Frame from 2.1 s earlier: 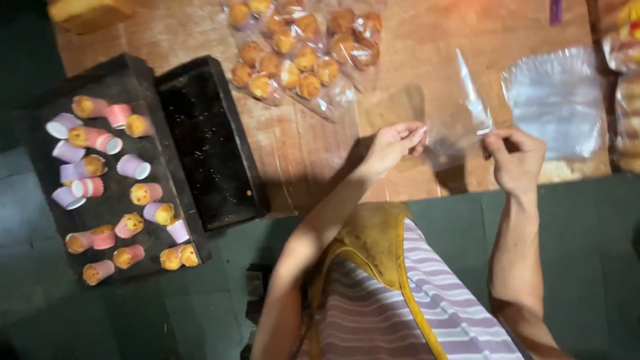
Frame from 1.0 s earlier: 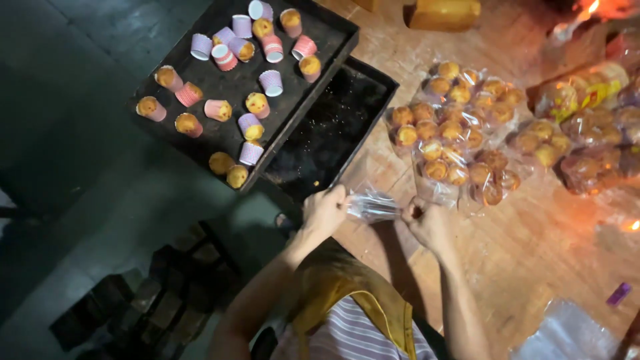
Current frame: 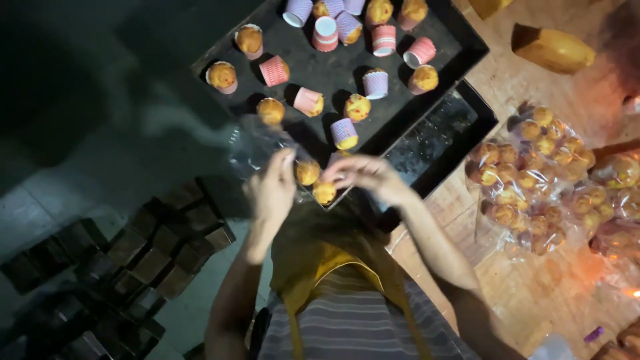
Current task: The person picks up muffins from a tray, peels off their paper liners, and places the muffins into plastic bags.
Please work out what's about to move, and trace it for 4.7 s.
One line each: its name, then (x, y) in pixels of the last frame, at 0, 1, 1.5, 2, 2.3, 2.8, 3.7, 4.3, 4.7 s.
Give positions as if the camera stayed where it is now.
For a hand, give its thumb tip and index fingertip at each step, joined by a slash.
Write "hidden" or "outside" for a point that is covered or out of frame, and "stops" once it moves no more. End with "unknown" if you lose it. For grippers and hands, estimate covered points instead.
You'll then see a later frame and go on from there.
clear plastic bag: (262, 150) (234, 150) (248, 152) (240, 159) (228, 153) (213, 145) (181, 152) (396, 120) (505, 171)
muffin in pink liner: (412, 13) (347, 41) (254, 171) (234, 173) (229, 171) (194, 181) (186, 178) (436, 190) (562, 276)
muffin in pink liner: (221, 76) (221, 76) (221, 76) (221, 76) (221, 76) (221, 76) (236, 126) (426, 226) (538, 286)
left hand: (289, 162)/(289, 152) (254, 168)/(252, 156) (257, 172)/(250, 155) (228, 178)/(247, 162) (220, 178)/(238, 160) (184, 186)/(206, 167) (192, 184)/(193, 167) (424, 198)/(411, 157) (523, 211)/(523, 206)
right hand: (346, 175)/(332, 171) (348, 56)/(353, 28) (312, 92)/(307, 70) (278, 107)/(264, 88) (263, 175)/(261, 172) (278, 191)/(267, 189) (249, 142)/(245, 110) (402, 198)/(435, 172) (511, 265)/(540, 255)

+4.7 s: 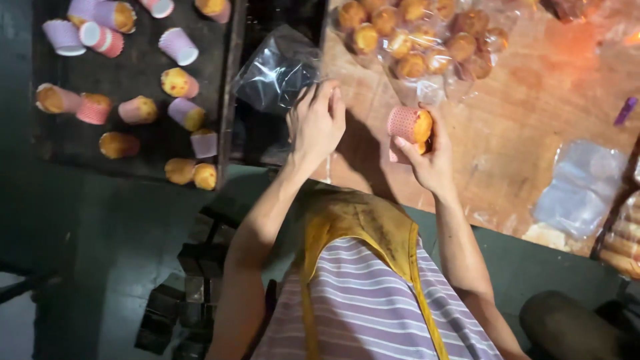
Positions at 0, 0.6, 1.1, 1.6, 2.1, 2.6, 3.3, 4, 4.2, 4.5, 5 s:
clear plastic bag: (278, 72) (379, 86) (358, 91) (344, 96) (376, 100) (387, 116) (362, 104) (368, 157) stops
muffin in pink liner: (410, 124) (418, 129) (411, 124) (409, 111) (408, 100) (372, 121) stops
muffin in pink liner: (408, 149) (424, 145) (412, 145) (415, 138) (417, 132) (401, 114) (380, 90) (350, 140) stops
muffin in pink liner: (57, 99) (57, 99) (57, 99) (57, 99) (57, 99) (57, 99) (57, 99) (57, 99) (57, 99) (57, 99) (83, 136)
muffin in pink liner: (138, 110) (138, 110) (138, 110) (138, 110) (138, 110) (138, 110) (138, 110) (138, 110) (113, 162) (120, 159) (130, 156)
left hand: (337, 90)/(336, 84) (425, 135)/(429, 128) (397, 128)/(404, 112) (411, 116)/(406, 120) (403, 145)/(421, 120) (432, 139)/(450, 115) (326, 111)/(366, 87) (212, 196)/(210, 179) (168, 207)/(167, 190) (117, 193)/(103, 181) (101, 134)/(80, 132)
right hand: (397, 141)/(420, 107) (408, 143)/(417, 122) (399, 137)/(413, 108) (389, 145)/(395, 124) (419, 104)/(400, 111) (402, 97)/(409, 86) (397, 115)/(389, 111) (268, 111)/(263, 112) (144, 156)/(139, 138) (115, 156)/(96, 131) (158, 170)/(137, 139)

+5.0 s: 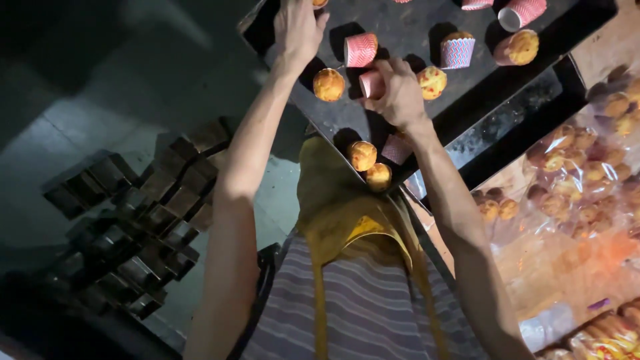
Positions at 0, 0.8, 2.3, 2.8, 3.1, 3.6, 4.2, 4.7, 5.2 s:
muffin in pink liner: (316, 3) (428, 113) (439, 190) (470, 235) (475, 234) (482, 234) (471, 228) (484, 236) (484, 236)
muffin in pink liner: (373, 84) (464, 160) (470, 160) stops
muffin in pink liner: (517, 47) hidden (446, 173) (461, 197) (464, 195) (464, 192) (456, 187) (465, 193) (463, 190)
left hand: (326, 13)/outside (424, 126)/(428, 90) (424, 161)/(449, 181) (455, 217)/(470, 222) (466, 214)/(481, 224) (471, 216)/(484, 222) (459, 205)/(472, 213) (476, 222)/(486, 225) (477, 224)/(486, 225)
right hand: (359, 105)/(374, 65) (441, 166)/(469, 145) (468, 215)/(508, 196) (509, 243)/(522, 245) (514, 238)/(523, 238) (516, 234)/(526, 236) (511, 230)/(515, 225) (511, 229)/(519, 230) (520, 226)/(524, 226)

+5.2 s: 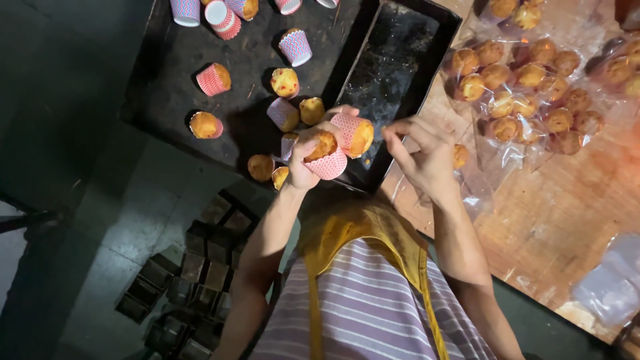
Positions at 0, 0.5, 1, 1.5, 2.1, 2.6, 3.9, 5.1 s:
clear plastic bag: (468, 182) (468, 182) (468, 182) (468, 182) (468, 182) (433, 154) (406, 154) (465, 83)
muffin in pink liner: (431, 145) (431, 145) (431, 145) (431, 145) (431, 145) (431, 145) (395, 144) (454, 74)
muffin in pink liner: (459, 156) (459, 156) (459, 156) (459, 156) (459, 156) (459, 156) (415, 131) (475, 73)
muffin in pink liner: (324, 155) (312, 146) (311, 134) (396, 149) (456, 202) (451, 196) (402, 164) (461, 100)
muffin in pink liner: (352, 134) (338, 127) (340, 116) (436, 162) (469, 175) hidden (419, 150) hidden
left hand: (311, 146)/(343, 147) (296, 137)/(326, 138) (295, 121)/(334, 100) (407, 138)/(427, 129) (504, 205)/(501, 157) (424, 186)/(427, 149) (408, 197)/(416, 187) (436, 222)/(438, 217)
right hand: (386, 132)/(389, 130) (379, 135)/(382, 128) (387, 138)/(399, 110) (434, 180)/(460, 149) (472, 196)/(489, 168) (455, 206)/(468, 183) (453, 178)/(439, 182) (586, 240)/(583, 249)

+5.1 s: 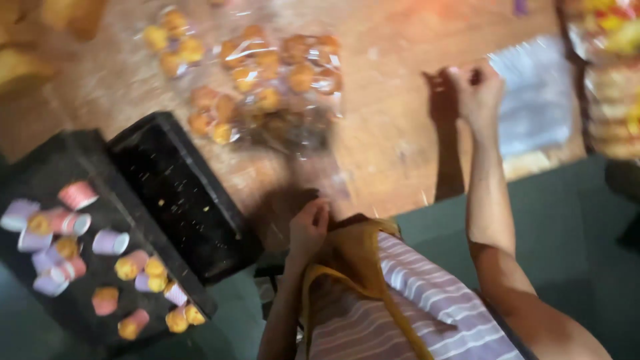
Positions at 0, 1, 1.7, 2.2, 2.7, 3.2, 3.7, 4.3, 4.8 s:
clear plastic bag: hidden (428, 118) (249, 214) (184, 329) (178, 355) outside (125, 352) outside outside
muffin in purple liner: (35, 240) (35, 240) hidden hidden (82, 239) (76, 351) outside outside outside
muffin in purple liner: (47, 260) (47, 260) (47, 260) (47, 260) (47, 260) (47, 260) (86, 279) (89, 300) (131, 332)
left hand: (325, 208)/(326, 200) (383, 136)/(385, 138) (237, 223)/(239, 225) (201, 350)/(201, 353) outside outside (154, 347)/(143, 349) outside outside
right hand: (452, 70)/(462, 76) (484, 82)/(486, 94) (272, 207)/(259, 199) (178, 287)/(179, 283) (105, 214)/(80, 229) (121, 310)/(86, 308) (97, 282)/(85, 274) (71, 304)/(72, 299) (158, 332)/(119, 327)

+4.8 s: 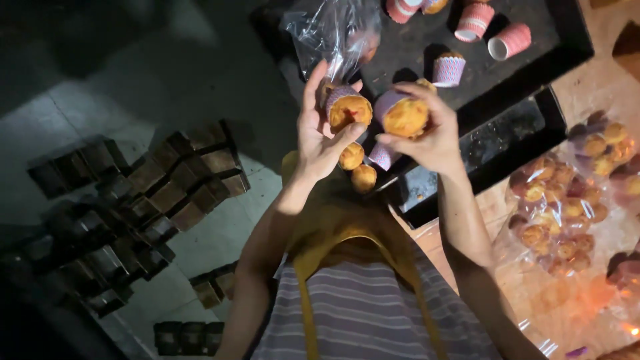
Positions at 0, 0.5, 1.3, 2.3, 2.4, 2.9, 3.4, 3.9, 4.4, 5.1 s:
clear plastic bag: (332, 35) (343, 41) (495, 105) (540, 206) (552, 221) (499, 197) (507, 213) (488, 205) (492, 211) (492, 211)
muffin in purple liner: (348, 109) (355, 121) (479, 184) (539, 222) (546, 221) (499, 199) stops
muffin in purple liner: (402, 113) (392, 126) hidden (513, 246) (518, 239) (517, 226) (516, 214) (515, 203) (538, 211) hidden
left hand: (363, 128)/(325, 66) (373, 136)/(335, 72) (480, 204)/(489, 139) (519, 245)/(556, 252) (518, 246)/(566, 254) (514, 256)/(529, 252) (515, 263)/(539, 267) (476, 256)/(477, 253) (488, 204)/(484, 199) (345, 104)/(341, 103)
right hand: (382, 137)/(402, 89) (370, 147)/(400, 107) (450, 190)/(487, 156) (533, 238)/(545, 222) (544, 236)/(534, 220) (491, 214)/(502, 217) (502, 226)/(514, 226) (476, 204)/(482, 204) (557, 271)/(545, 268) outside

